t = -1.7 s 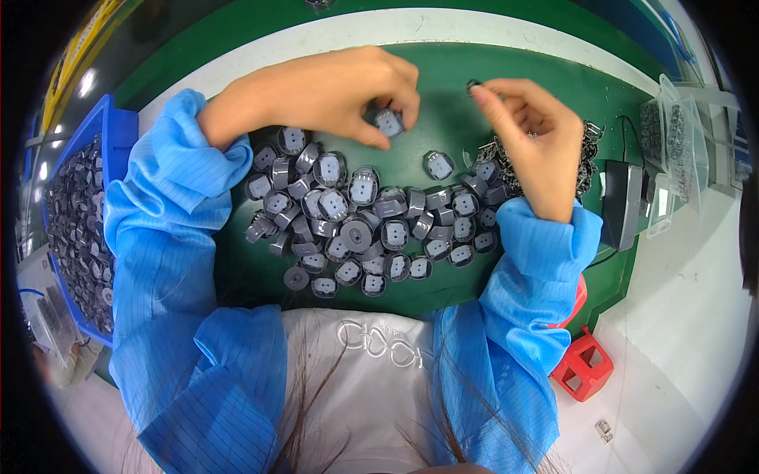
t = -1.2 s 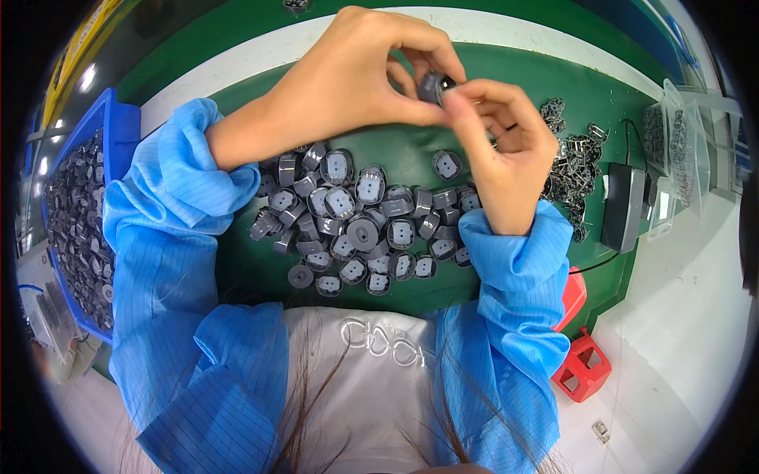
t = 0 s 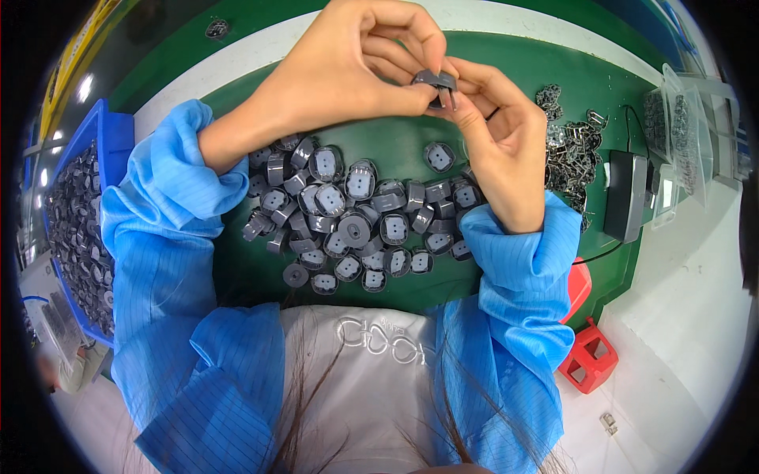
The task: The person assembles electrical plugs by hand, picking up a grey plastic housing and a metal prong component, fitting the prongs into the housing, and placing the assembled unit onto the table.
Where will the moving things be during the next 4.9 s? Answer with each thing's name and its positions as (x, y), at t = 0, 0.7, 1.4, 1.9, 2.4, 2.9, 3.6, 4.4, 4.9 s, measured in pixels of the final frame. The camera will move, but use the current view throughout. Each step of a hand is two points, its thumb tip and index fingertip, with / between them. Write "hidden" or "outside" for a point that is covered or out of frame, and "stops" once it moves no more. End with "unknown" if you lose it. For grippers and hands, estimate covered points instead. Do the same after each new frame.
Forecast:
grey plastic plug housing: (434, 83) (456, 87) (443, 102) (437, 94) hidden hidden hidden (152, 75) (152, 75)
metal prong insert: (446, 97) (470, 88) (464, 107) (444, 91) hidden hidden hidden hidden hidden
grey plastic plug housing: (439, 156) (439, 156) (439, 156) (439, 156) (439, 156) (450, 98) (450, 85) (456, 74) hidden
metal prong insert: hidden hidden hidden hidden (510, 99) (486, 104) (474, 100) (470, 96) hidden
left hand: (409, 93)/(420, 66) (433, 109)/(457, 68) (427, 109)/(457, 87) (424, 96)/(456, 78) (413, 77)/(449, 43) (440, 124)/(463, 92) (458, 124)/(491, 88) (460, 88)/(480, 59) outside
right hand: (440, 94)/(434, 56) (478, 76)/(488, 72) (443, 100)/(438, 78) (451, 99)/(452, 77) (510, 111)/(522, 91) (489, 102)/(483, 75) (486, 98)/(488, 83) (472, 93)/(476, 54) (536, 99)/(547, 94)

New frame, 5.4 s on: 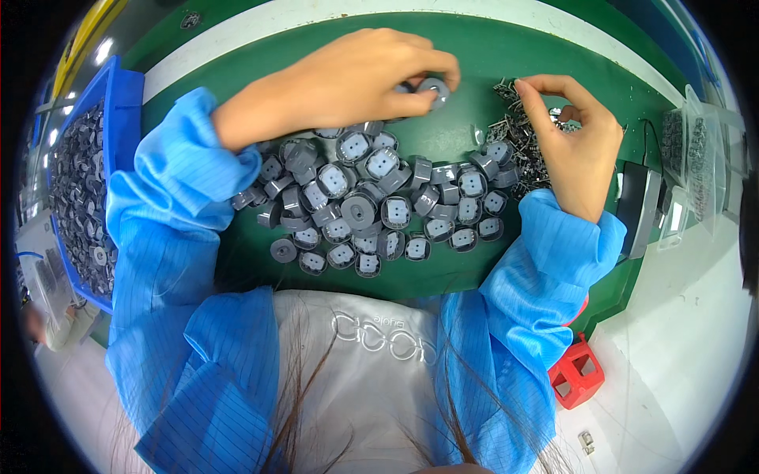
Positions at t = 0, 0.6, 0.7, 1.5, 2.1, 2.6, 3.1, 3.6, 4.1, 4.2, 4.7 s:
grey plastic plug housing: (433, 92) (481, 81) (475, 77) (504, 57) (503, 78) (514, 62) (522, 62) (532, 65) (554, 72) (552, 79) (548, 70)
metal prong insert: (510, 89) (533, 70) (547, 65) (523, 70) (512, 83) (519, 64) (527, 64) (540, 70) (568, 92) (567, 97) (563, 95)
left hand: (429, 99)/(443, 83) (479, 100)/(488, 68) (481, 92)/(490, 67) (496, 86)/(513, 63) (493, 95)/(513, 71) (503, 73)/(520, 64) (510, 78)/(536, 63) (524, 87)/(546, 60) (524, 78)/(561, 58) (519, 81)/(564, 67) (518, 84)/(563, 69)
right hand: (521, 98)/(532, 93) (526, 85)/(540, 79) (529, 79)/(541, 78) (521, 75)/(534, 60) (522, 75)/(533, 63) (524, 70)/(549, 30) (537, 70)/(545, 52) (548, 69)/(556, 63) (544, 75)/(534, 43) (546, 80)/(532, 46) (542, 73)/(528, 45)

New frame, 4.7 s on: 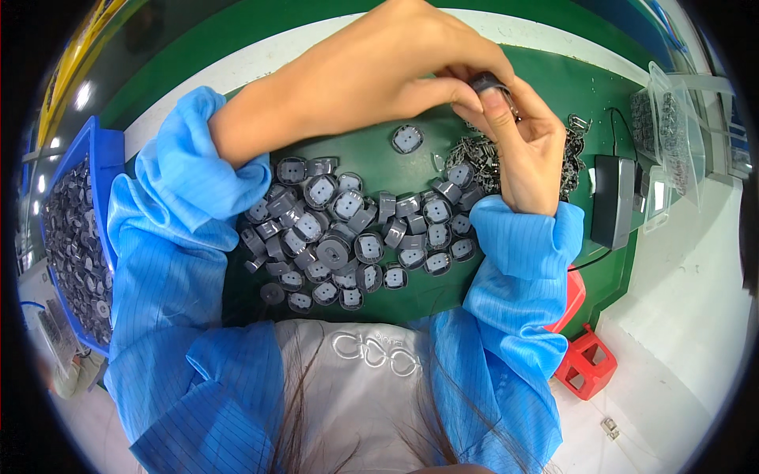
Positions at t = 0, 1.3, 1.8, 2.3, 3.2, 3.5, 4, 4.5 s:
grey plastic plug housing: (489, 88) (479, 112) (491, 158) (378, 62) (296, 17) stops
metal prong insert: (510, 107) (507, 127) (523, 170) hidden hidden hidden hidden hidden
grey plastic plug housing: (375, 113) (375, 113) (375, 113) (375, 113) (393, 86) (398, 78) (442, 84) (449, 96)
metal prong insert: hidden hidden hidden hidden (481, 96) (504, 87) (489, 102) (467, 101)
left hand: (463, 106)/(505, 81) (448, 155)/(502, 126) (464, 143)/(504, 108) (348, 9)/outside (391, 114)/(419, 110) (389, 101)/(414, 70) (434, 112)/(445, 79) (450, 126)/(454, 93)
right hand: (486, 89)/(472, 61) (486, 123)/(477, 79) (481, 168)/(472, 109) (466, 111)/(481, 91) (492, 92)/(490, 76) (506, 89)/(501, 67) (485, 93)/(491, 78) (470, 96)/(482, 86)

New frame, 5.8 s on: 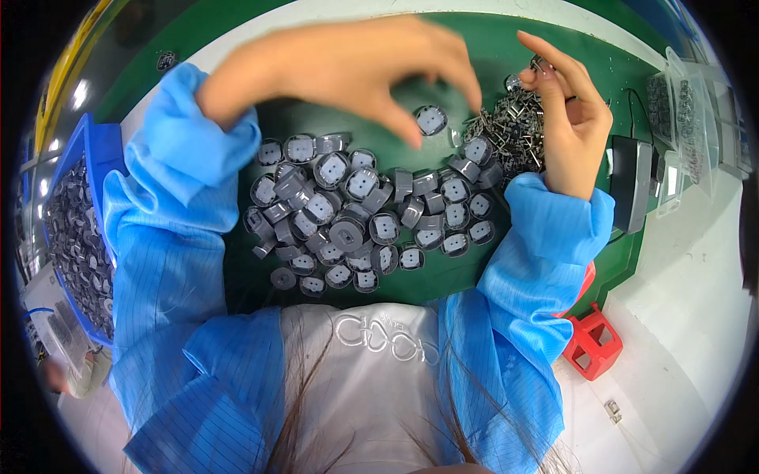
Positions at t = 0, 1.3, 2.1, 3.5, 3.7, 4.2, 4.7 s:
grey plastic plug housing: (429, 120) (465, 77) (460, 85) (490, 57) (486, 63) (471, 91) hidden
metal prong insert: (540, 66) (479, 75) (472, 84) (500, 58) (495, 65) (500, 101) hidden
left hand: (416, 113)/(462, 86) (456, 99)/(464, 66) (446, 111)/(467, 79) (476, 87)/(508, 50) (467, 84)/(503, 48) (469, 127)/(507, 92) outside
right hand: (530, 65)/(519, 45) (487, 70)/(498, 62) (482, 83)/(490, 71) (494, 69)/(495, 44) (500, 72)/(486, 47) (480, 94)/(465, 73) (570, 61)/(584, 54)

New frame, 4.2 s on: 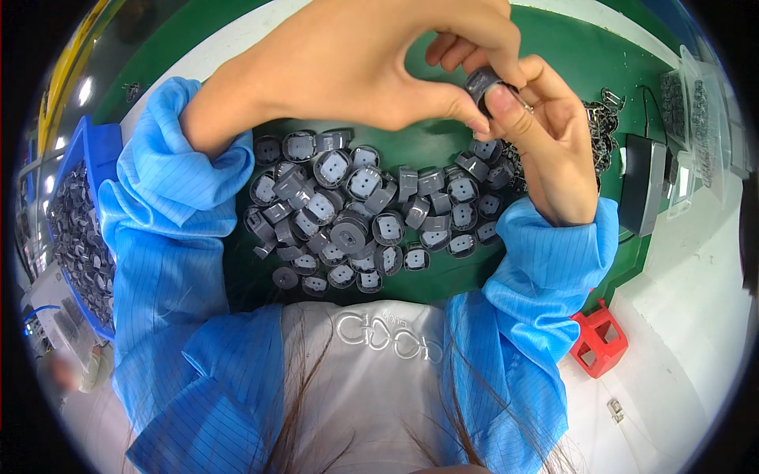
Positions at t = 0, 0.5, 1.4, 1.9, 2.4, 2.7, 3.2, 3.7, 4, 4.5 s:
grey plastic plug housing: (485, 88) hidden hidden hidden (210, 14) stops
grey plastic plug housing: hidden hidden (438, 85) (481, 71) (478, 75) (480, 79) (483, 67) (475, 56) hidden hidden
metal prong insert: hidden hidden (523, 74) (519, 79) (495, 78) (494, 79) (491, 76) (481, 78) hidden hidden
left hand: (482, 125)/(523, 90) outside (437, 120)/(457, 98) (481, 112)/(492, 83) (481, 100)/(501, 60) (462, 117)/(514, 79) (465, 98)/(485, 68) (474, 91)/(514, 54) outside (414, 102)/(433, 59)
right hand: (494, 91)/(478, 67) (585, 58)/(600, 51) (533, 69)/(536, 51) (519, 70)/(527, 49) (507, 70)/(519, 54) (511, 74)/(516, 63) (502, 72)/(501, 53) (478, 71)/(478, 26) (602, 64)/(612, 42) (575, 81)/(584, 64)

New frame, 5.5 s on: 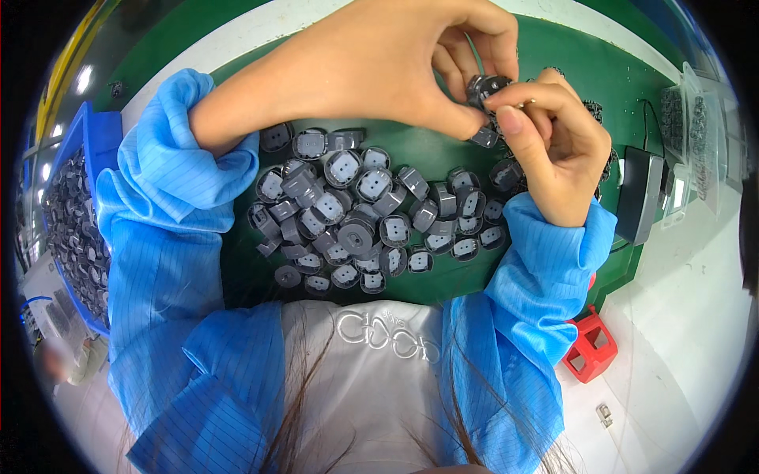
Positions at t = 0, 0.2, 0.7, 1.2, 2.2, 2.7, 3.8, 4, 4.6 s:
grey plastic plug housing: (483, 91) (489, 64) (496, 80) (496, 83) (510, 78) (498, 98) hidden hidden hidden
metal prong insert: (498, 94) (511, 66) (509, 82) (512, 86) (534, 86) (528, 114) hidden hidden hidden
grey plastic plug housing: (484, 136) (484, 136) (484, 136) (484, 136) (484, 136) (484, 136) (481, 138) (472, 92) (484, 88)
metal prong insert: hidden hidden hidden hidden hidden hidden (548, 80) (523, 77) (516, 89)
left hand: (475, 129)/(502, 90) (486, 120)/(511, 77) (480, 100)/(502, 74) (481, 108)/(493, 73) (497, 101)/(528, 80) (475, 107)/(500, 90) (465, 148)/(489, 132) (475, 101)/(491, 99) (467, 104)/(506, 73)
right hand: (474, 130)/(477, 103) (492, 95)/(497, 67) (518, 86)/(531, 71) (521, 86)/(529, 72) (516, 82)/(538, 52) (491, 97)/(492, 59) (549, 83)/(535, 60) (534, 91)/(530, 62) (519, 95)/(526, 66)

